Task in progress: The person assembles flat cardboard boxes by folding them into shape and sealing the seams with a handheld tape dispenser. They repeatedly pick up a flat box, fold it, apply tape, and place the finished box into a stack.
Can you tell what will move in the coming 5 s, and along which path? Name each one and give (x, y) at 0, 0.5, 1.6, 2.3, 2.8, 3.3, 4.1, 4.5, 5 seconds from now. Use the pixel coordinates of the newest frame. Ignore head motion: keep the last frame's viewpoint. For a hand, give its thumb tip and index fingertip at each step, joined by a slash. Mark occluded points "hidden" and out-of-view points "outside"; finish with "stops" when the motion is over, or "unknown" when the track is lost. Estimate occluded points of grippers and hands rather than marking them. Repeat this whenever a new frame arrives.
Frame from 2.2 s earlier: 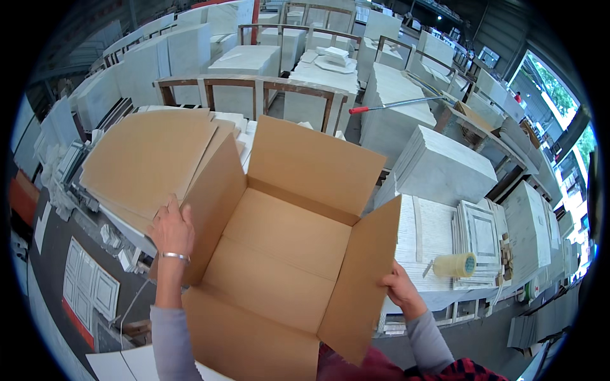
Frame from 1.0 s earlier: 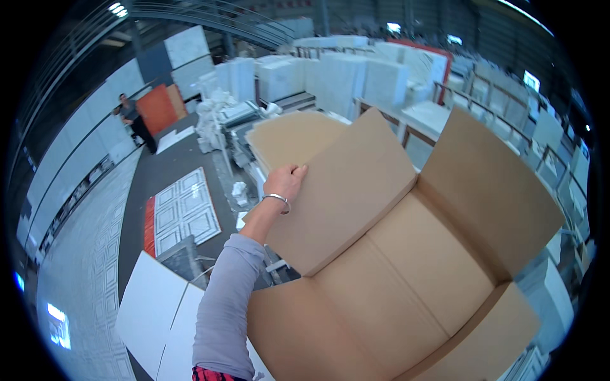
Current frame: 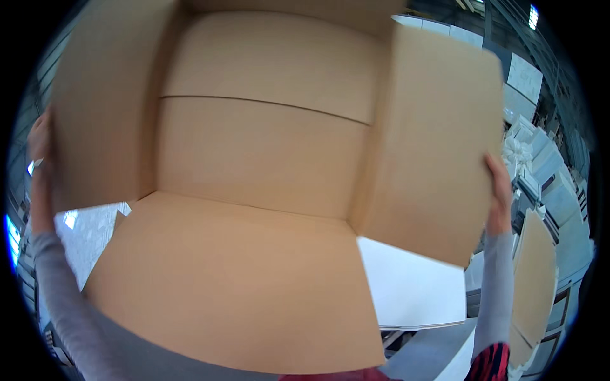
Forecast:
open cardboard box with brown interior: (262, 143) (143, 204) hidden (188, 216) (188, 220) (191, 200) (191, 200) (191, 200) hidden
white cardboard box with brown interior: (417, 289) (417, 289) (417, 289) (417, 289) (417, 289) (433, 245) (511, 324) (538, 302) (538, 352)
left hand: (50, 105)/(49, 111) (40, 231)/(41, 237) unknown
right hand: (490, 154)/(483, 142) (217, 120)/(219, 120) (276, 169)/(273, 175) (351, 318)/(370, 300) (343, 314)/(356, 292) (376, 316)/(381, 304) unknown

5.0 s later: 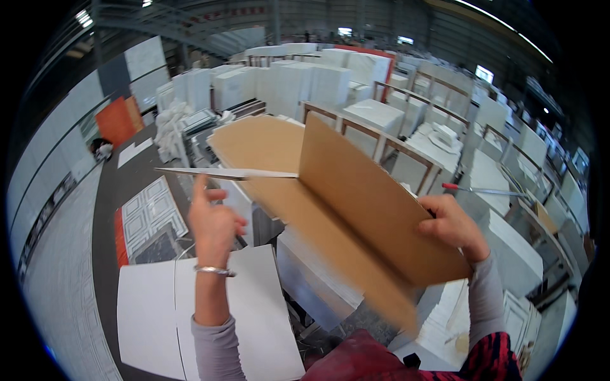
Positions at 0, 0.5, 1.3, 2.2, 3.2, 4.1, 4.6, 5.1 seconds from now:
white cardboard box with brown interior: (334, 214) (376, 219) (371, 255) (370, 216) (337, 232) (333, 245) (340, 248) (356, 241)
left hand: (233, 210)/(213, 176) (357, 227)/(336, 217) (306, 197)/(311, 178) (265, 175)/(260, 165) (242, 208)/(237, 189) (275, 244)/(259, 215) (265, 247)/(248, 216) (327, 222)/(304, 203)
right hand: (424, 226)/(412, 213) (411, 261)/(402, 247) (476, 238)/(469, 228) (482, 241)/(490, 214) (382, 239)/(400, 235) (317, 163)/(312, 148) (346, 221)/(347, 214) (342, 240)/(349, 238)

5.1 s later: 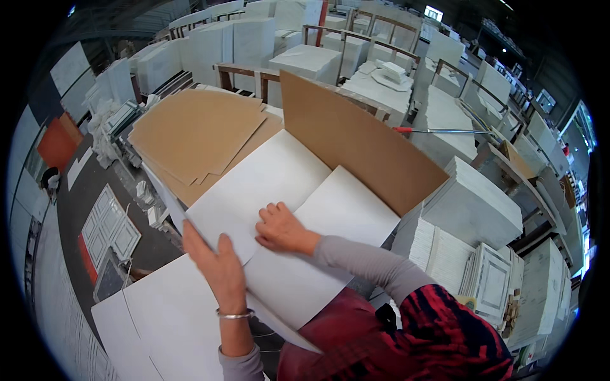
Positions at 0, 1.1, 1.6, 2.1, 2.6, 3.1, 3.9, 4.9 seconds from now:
white cardboard box with brown interior: (291, 219) (279, 244) (290, 239) (301, 222) (303, 224) (283, 198) (274, 247) (289, 241)
left hand: (222, 236)/(191, 219) (208, 255)/(183, 245) (231, 273)/(222, 274) (256, 184)/(238, 167) (243, 181)/(228, 178) (171, 214)/(156, 216) (203, 252)/(185, 243) (236, 248)/(235, 232)
right hand: (262, 236)/(270, 232) (300, 299)/(304, 266) (326, 276)/(321, 245) (337, 265)/(334, 237) (357, 269)/(361, 259) (366, 171)/(366, 153) (257, 167)/(267, 159) (340, 199)/(345, 191)

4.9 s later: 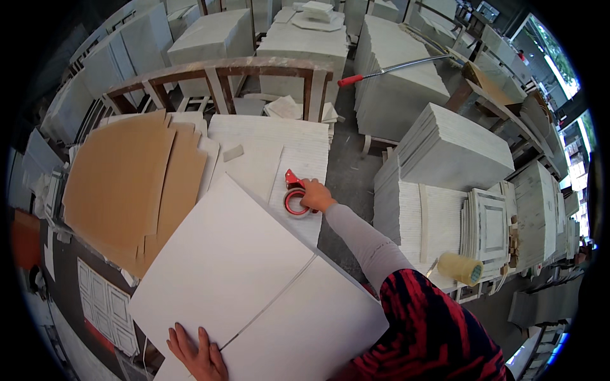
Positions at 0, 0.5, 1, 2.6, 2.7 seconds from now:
white cardboard box with brown interior: (262, 300) (255, 311) (253, 314) (214, 333) (214, 333)
red handheld tape dispenser: (296, 196) (290, 172) (165, 213) (192, 345) (193, 346)
left hand: (214, 344)/(203, 329) (216, 338)/(206, 324) (219, 335)/(207, 322) (205, 323)/(221, 322) (206, 322)/(222, 322)
right hand: (300, 200)/(302, 185) (303, 176)/(295, 139) (199, 180)/(189, 173) (253, 308)/(205, 292) (254, 308)/(203, 295)

